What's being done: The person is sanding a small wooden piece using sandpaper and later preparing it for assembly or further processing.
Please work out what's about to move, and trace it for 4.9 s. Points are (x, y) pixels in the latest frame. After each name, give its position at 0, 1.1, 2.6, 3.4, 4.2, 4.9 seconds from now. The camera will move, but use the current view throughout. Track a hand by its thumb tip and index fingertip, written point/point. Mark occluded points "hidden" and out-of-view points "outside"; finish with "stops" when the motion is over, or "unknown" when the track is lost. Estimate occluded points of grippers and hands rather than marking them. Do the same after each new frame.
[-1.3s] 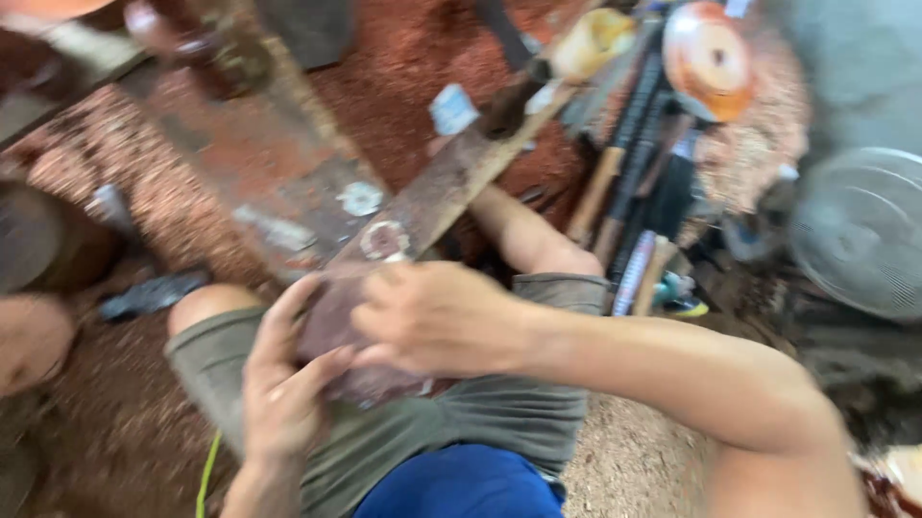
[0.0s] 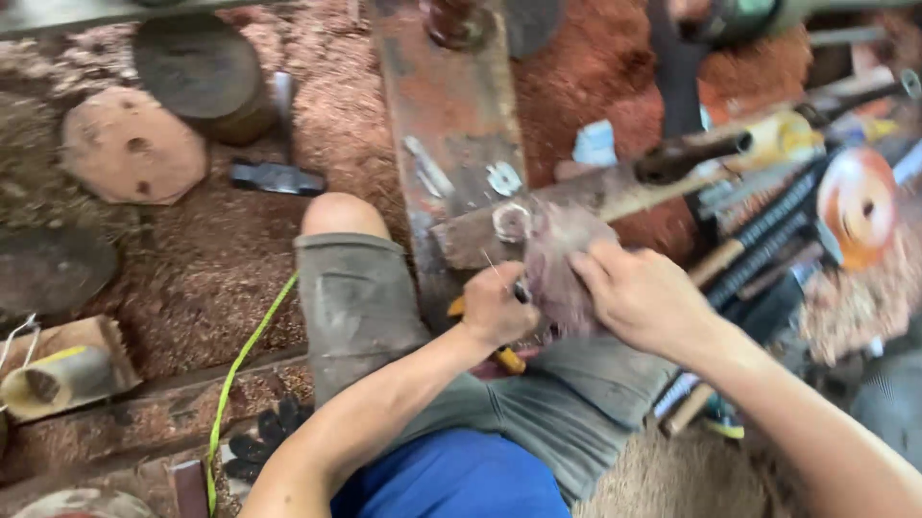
reddish-brown sandpaper disc pad: (562, 270) (601, 445) (591, 372) (599, 386) (591, 349) (450, 141)
yellow electric drill: (497, 334) (499, 343) (517, 311) (507, 329) (484, 323) (470, 346)
left hand: (528, 305)/(527, 283) (531, 420)/(556, 390) (559, 357)/(575, 318) (560, 367)/(579, 335) (552, 343)/(556, 326) (486, 304)/(484, 255)
right hand: (577, 269)/(596, 269) (626, 463)/(615, 416) (618, 383)/(600, 338) (655, 371)/(626, 300) (636, 339)/(603, 306) (485, 384)/(507, 354)

